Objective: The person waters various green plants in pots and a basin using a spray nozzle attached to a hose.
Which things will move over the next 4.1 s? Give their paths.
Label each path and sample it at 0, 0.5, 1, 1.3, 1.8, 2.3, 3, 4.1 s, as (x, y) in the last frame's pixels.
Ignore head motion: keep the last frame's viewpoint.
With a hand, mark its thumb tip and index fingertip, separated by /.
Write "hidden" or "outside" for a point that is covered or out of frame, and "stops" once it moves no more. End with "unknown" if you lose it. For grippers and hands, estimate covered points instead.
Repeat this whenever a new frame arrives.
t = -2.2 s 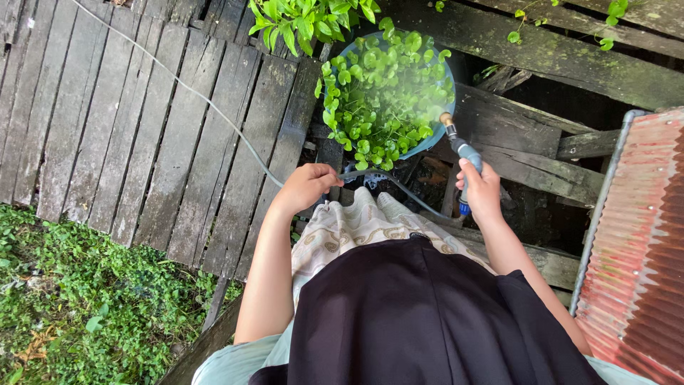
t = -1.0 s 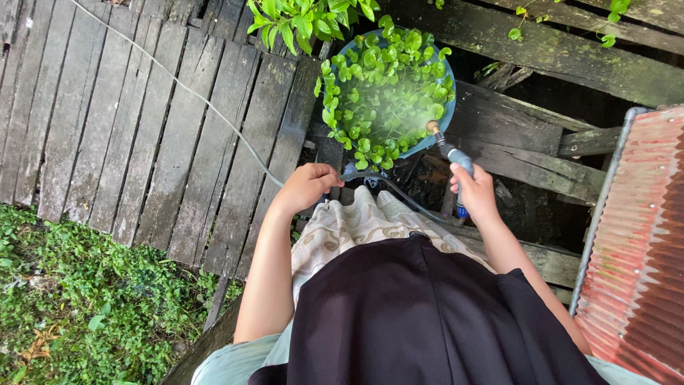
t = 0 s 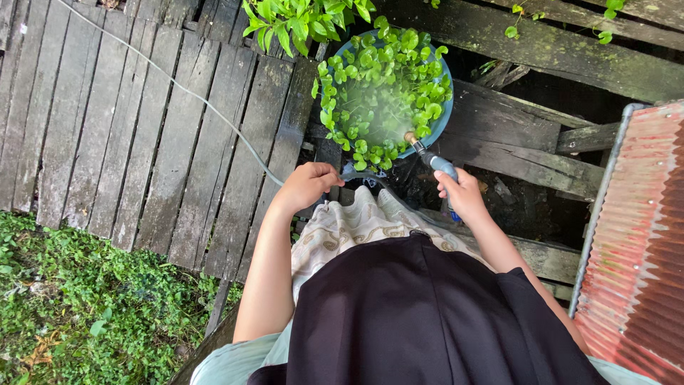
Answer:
grey spray nozzle with brass tip: (438, 165) (458, 161) (438, 159) (443, 151) (450, 162) (454, 152) (449, 164) (440, 185)
thin grey hose: (281, 184) (281, 185) (281, 184) (281, 183) (281, 183) (282, 182) (286, 181) (282, 163)
left hand: (336, 178)/(340, 183) (335, 179)/(340, 184) (335, 177)/(340, 183) (335, 177)/(340, 182) (336, 178)/(340, 183) (336, 176)/(340, 182) (340, 176)/(345, 181) (346, 168)/(349, 175)
right hand: (438, 173)/(438, 178) (452, 166)/(454, 175) (437, 172)/(440, 176) (441, 169)/(444, 172) (448, 169)/(447, 175) (452, 163)/(451, 170) (448, 172)/(447, 178) (438, 192)/(437, 199)

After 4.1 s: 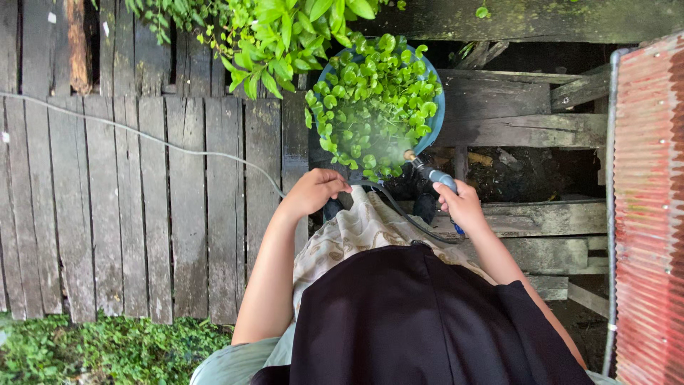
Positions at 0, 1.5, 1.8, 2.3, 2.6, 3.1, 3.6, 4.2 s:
grey spray nozzle with brass tip: (437, 178) (459, 172) (456, 174) (450, 173) (451, 172) (470, 162) (536, 123) outside
thin grey hose: (282, 196) (329, 214) (339, 196) (337, 194) (329, 197) (333, 214) (344, 204) (369, 191)
left hand: (342, 185)/(348, 191) (391, 205)/(394, 211) (391, 207)/(394, 215) (383, 209)/(386, 216) (384, 204)/(390, 210) (395, 196)/(401, 202) (395, 173)/(401, 177) (437, 146)/(445, 154)
right hand: (436, 185)/(437, 192) (464, 184)/(467, 190) (460, 185)/(462, 192) (455, 185)/(457, 192) (455, 182)/(461, 190) (479, 171)/(480, 177) (549, 142)/(533, 139) outside

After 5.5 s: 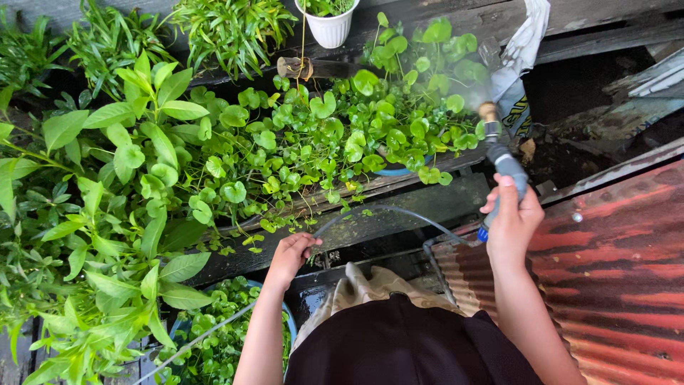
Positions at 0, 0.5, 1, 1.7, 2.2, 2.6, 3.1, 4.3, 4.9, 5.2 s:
grey spray nozzle with brass tip: (504, 164) (490, 191) (486, 202) (466, 192) (460, 185) (435, 183) (398, 181) (475, 203) (482, 186) (469, 178)
thin grey hose: (320, 232) (322, 232) (318, 238) (319, 253) (319, 255) (306, 252) (284, 236) (310, 231) (312, 233) (306, 234)
left hand: (309, 238)/(319, 242) (310, 238)/(320, 240) (307, 245)/(315, 246) (310, 263)/(318, 265) (310, 266)/(319, 265) (298, 262)/(307, 264) (273, 244)/(284, 245) (300, 237)/(309, 240) (303, 240)/(311, 242) (297, 242)/(306, 242)
right hand: (508, 179)/(497, 176) (498, 207)/(487, 203) (480, 217)/(475, 218) (462, 210)/(464, 218) (460, 206)/(465, 212) (440, 200)/(442, 205) (409, 188)/(403, 207) (479, 212)/(468, 224) (490, 202)/(477, 214) (475, 195)/(464, 207)

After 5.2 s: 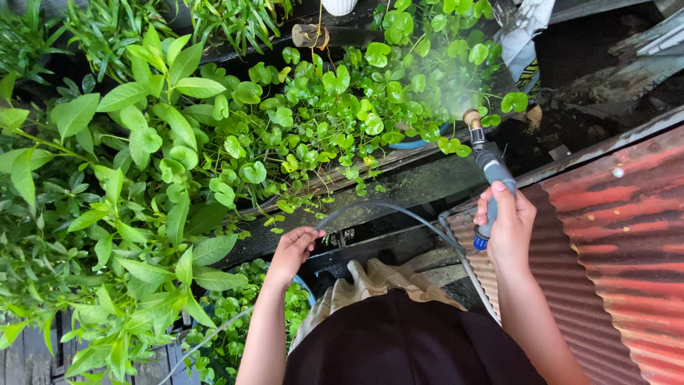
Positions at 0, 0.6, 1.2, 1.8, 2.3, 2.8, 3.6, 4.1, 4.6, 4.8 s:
grey spray nozzle with brass tip: (493, 168) (466, 166) (457, 160) (452, 157) (466, 152) (500, 150) (503, 162) (470, 170) (496, 173) (489, 177)
right hand: (499, 185)/(486, 197) (474, 181)/(465, 192) (463, 175)/(455, 186) (458, 173)/(451, 184) (473, 169)/(463, 180) (505, 166)/(492, 178) (509, 171)/(494, 183) (477, 182)/(468, 194) (498, 180)/(487, 189) (491, 182)/(480, 190)

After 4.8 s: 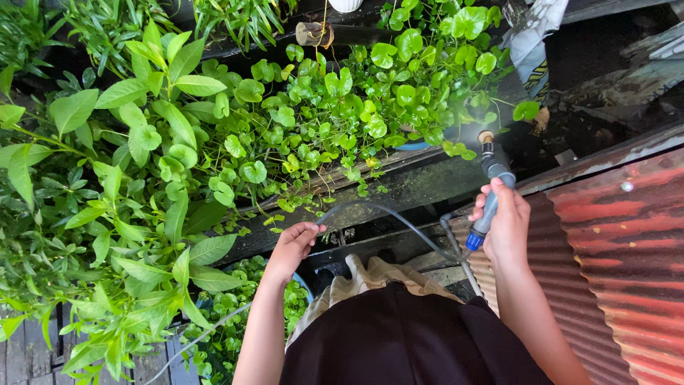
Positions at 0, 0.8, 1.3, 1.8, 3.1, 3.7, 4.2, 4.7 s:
grey spray nozzle with brass tip: (496, 176) (447, 168) (410, 163) (400, 160) (404, 155) (419, 143) (419, 153) (416, 153)
thin grey hose: (322, 220) (310, 222) (303, 222) (307, 223) (302, 223) (303, 225) (310, 221) (311, 224)
left hand: (313, 228)/(321, 228) (302, 232)/(312, 231) (297, 234)/(307, 233) (301, 234)/(310, 234) (297, 234)/(307, 233) (299, 235)/(309, 233) (305, 230)/(316, 231) (306, 234)/(316, 233)
right hand: (498, 182)/(486, 190) (455, 181)/(447, 191) (421, 177)/(420, 189) (410, 173)/(414, 185) (415, 171)/(417, 181) (428, 156)/(426, 168) (428, 164)/(428, 178) (427, 167)/(427, 178)

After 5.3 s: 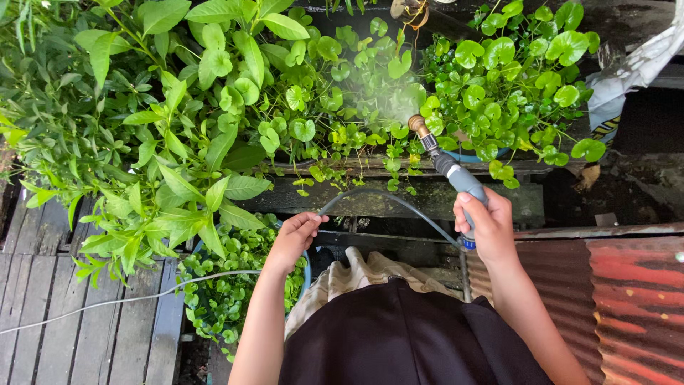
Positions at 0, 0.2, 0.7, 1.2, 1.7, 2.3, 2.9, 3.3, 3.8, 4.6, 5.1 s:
grey spray nozzle with brass tip: (456, 174) (457, 167) (457, 150) (508, 127) (520, 123) (533, 118) (539, 111) (528, 112) (479, 118) (426, 153) (417, 143)
thin grey hose: (324, 210) (318, 206) (307, 198) (306, 191) (311, 185) (321, 183) (325, 182) (324, 183) (315, 186) (316, 195) (314, 198)
left hand: (317, 219)/(326, 220) (311, 216)/(321, 216) (300, 210)/(310, 209) (301, 201)/(311, 202) (305, 196)/(315, 197) (314, 193)/(324, 193) (320, 193)/(330, 193) (319, 194)/(329, 193) (309, 197)/(319, 196) (310, 206)/(320, 206) (308, 210)/(319, 208)
right hand: (463, 194)/(460, 208) (463, 189)/(459, 199) (463, 177)/(456, 186) (512, 150)/(497, 161) (525, 145)/(508, 157) (537, 140)/(521, 151) (542, 130)/(526, 145) (532, 132)/(518, 146) (485, 142)/(479, 153) (437, 175)/(435, 176) (427, 164)/(427, 167)

